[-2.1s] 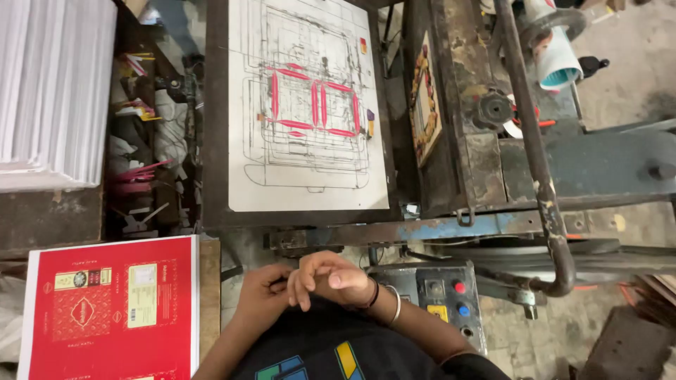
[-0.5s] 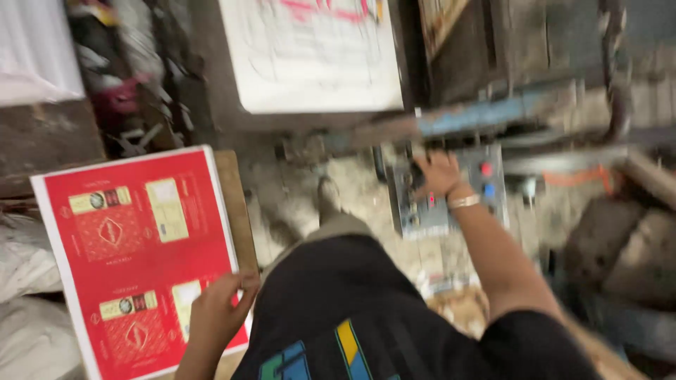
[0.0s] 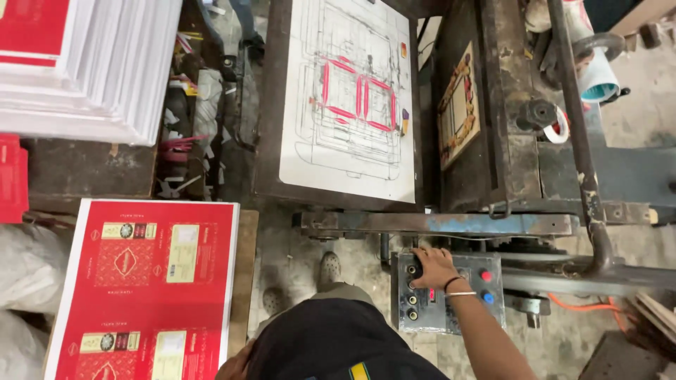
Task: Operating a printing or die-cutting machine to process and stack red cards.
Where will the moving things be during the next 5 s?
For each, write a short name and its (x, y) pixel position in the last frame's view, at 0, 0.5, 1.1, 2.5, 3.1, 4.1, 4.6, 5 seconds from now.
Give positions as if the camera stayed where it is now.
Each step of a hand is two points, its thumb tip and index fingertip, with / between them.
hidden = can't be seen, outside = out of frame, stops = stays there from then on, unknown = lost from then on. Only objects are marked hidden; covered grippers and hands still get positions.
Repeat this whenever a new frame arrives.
red printed card sheet: hidden hidden hidden hidden hidden (371, 111) (398, 107) (421, 104)
right hand: (414, 289)/(413, 251) (413, 285)/(407, 248) (411, 286)/(404, 249) (402, 252)/(404, 246) (403, 254)/(404, 242) (406, 246)/(414, 234) (404, 250)/(405, 244) (401, 252)/(402, 250)

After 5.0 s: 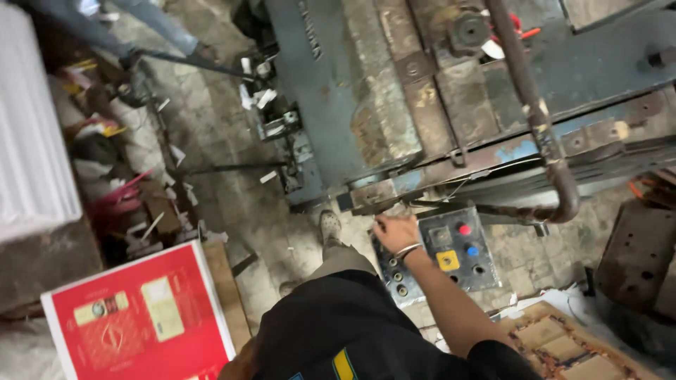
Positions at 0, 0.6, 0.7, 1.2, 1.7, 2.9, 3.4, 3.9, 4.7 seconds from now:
red printed card sheet: (338, 55) (375, 34) (356, 35) (239, 124) (132, 379) (127, 306) (127, 306) (127, 306) hidden
red printed card sheet: hidden hidden hidden (128, 83) (128, 83) hidden (329, 41) (209, 149) (152, 349)
right hand: (374, 227)/(376, 222) (369, 214)/(373, 214) (370, 215)/(373, 213) (347, 195)/(342, 203) (228, 227)/(223, 222) (289, 268)/(288, 239) (299, 248)/(300, 233) (314, 214)/(307, 228) (221, 219)/(206, 198)

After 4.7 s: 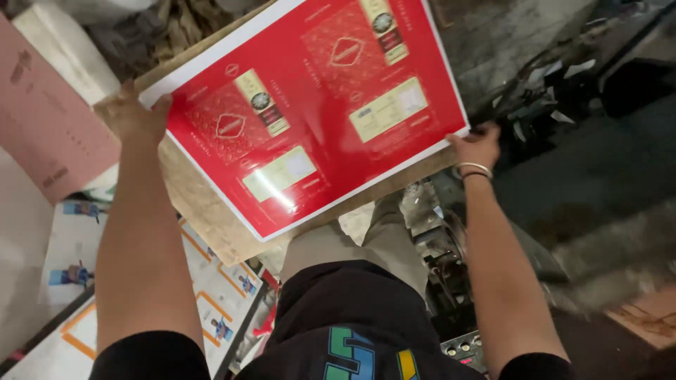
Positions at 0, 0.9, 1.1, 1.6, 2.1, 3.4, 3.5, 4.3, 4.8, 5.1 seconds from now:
red printed card sheet: (306, 111) (352, 93) (352, 93) (352, 93) (352, 93) hidden hidden hidden hidden hidden
red printed card sheet: hidden hidden hidden (659, 220) (393, 127) (332, 110) (332, 110) (332, 110) (332, 110) hidden
red printed card sheet: hidden hidden hidden hidden (622, 142) hidden hidden (673, 227) (348, 140) (295, 130)
left hand: (164, 95)/(129, 82) (364, 177)/(359, 154) (597, 316)/(626, 293) (627, 214)/(623, 194) (272, 96)/(265, 83) (254, 190)/(230, 169) unknown
right hand: (445, 139)/(474, 120) (426, 263)/(442, 249) (446, 269)/(459, 258) (456, 274)/(459, 265) (460, 211)/(446, 205) (413, 256)/(429, 236) (429, 271)/(437, 256) (466, 295)/(464, 283) (465, 204)/(449, 196) (453, 159)/(465, 145)

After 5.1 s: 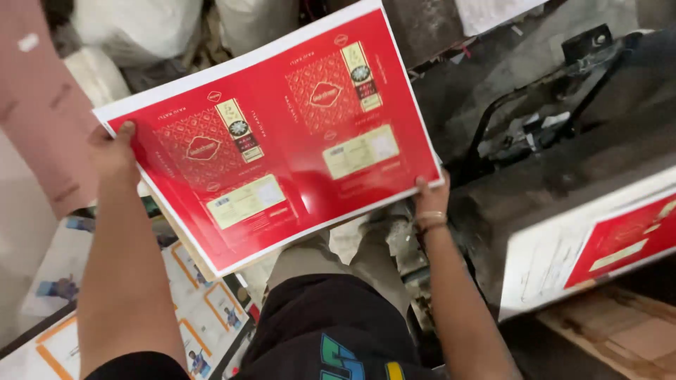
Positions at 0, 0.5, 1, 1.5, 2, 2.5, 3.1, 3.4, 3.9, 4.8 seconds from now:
red printed card sheet: (280, 137) (287, 129) (313, 57) (313, 57) (313, 57) (313, 57) hidden hidden hidden hidden
red printed card sheet: (628, 241) hidden hidden hidden (649, 303) (306, 187) (270, 138) (271, 148) (346, 175) (346, 175)
red printed card sheet: hidden hidden hidden hidden hidden (669, 167) hidden hidden hidden (526, 244)
left hand: (134, 124)/(127, 121) (167, 120)/(143, 96) (266, 184)/(243, 162) outside (552, 226)/(556, 198) (127, 161)/(117, 151) (161, 123)/(136, 99) (151, 128)/(99, 98) (384, 242)/(404, 231) (494, 190)/(473, 177)
right hand: (421, 179)/(433, 168) (430, 178)/(428, 164) (384, 281)/(410, 263) (426, 296)/(428, 288) (432, 306)/(425, 298) (433, 220)/(424, 211) (424, 182)/(417, 162) (387, 201)/(406, 162) (392, 296)/(409, 286) (428, 304)/(416, 297)

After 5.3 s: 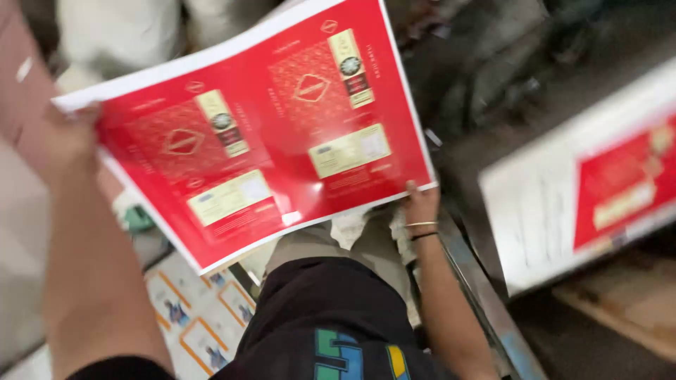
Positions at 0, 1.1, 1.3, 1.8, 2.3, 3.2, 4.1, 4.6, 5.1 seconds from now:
red printed card sheet: (259, 132) (316, 80) (316, 80) (316, 80) (316, 80) hidden hidden hidden hidden
red printed card sheet: (628, 179) hidden hidden (670, 324) (455, 135) (280, 132) (374, 140) stops
red printed card sheet: hidden hidden hidden hidden (619, 115) hidden hidden (654, 319) (364, 109)
left hand: (92, 110)/(66, 103) (252, 120)/(218, 90) (398, 202)/(405, 172) (668, 346)/outside (390, 57)/(376, 35) (162, 101)/(155, 78) (542, 323)/(572, 321) (647, 343)/(638, 314) (251, 31)/(249, 17)
right hand: (408, 181)/(415, 166) (374, 260)/(400, 245) (399, 266)/(417, 254) (407, 278)/(419, 256) (449, 258)/(425, 243) (443, 179)/(440, 155) (405, 295)/(428, 282) (415, 307)/(424, 295) (457, 255)/(433, 244)

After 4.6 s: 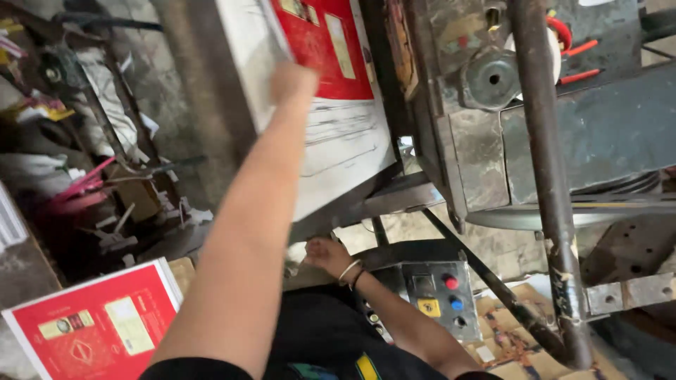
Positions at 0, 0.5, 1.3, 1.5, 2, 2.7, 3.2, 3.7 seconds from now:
red printed card sheet: (322, 37) (148, 281) (135, 360) (115, 374) (112, 344) (112, 344) (112, 344) hidden
red printed card sheet: hidden (171, 60) hidden hidden hidden (321, 10) (158, 268) (145, 356)
left hand: (315, 68)/(297, 70) outside outside outside (222, 285)/(205, 268) (314, 62)/(296, 65) outside outside
right hand: (305, 263)/(306, 247) (270, 214)/(270, 226) (184, 236)/(175, 234) (199, 256)/(167, 244) (297, 268)/(298, 249) (328, 241)/(328, 236) (285, 214)/(281, 222) (182, 245)/(175, 233)

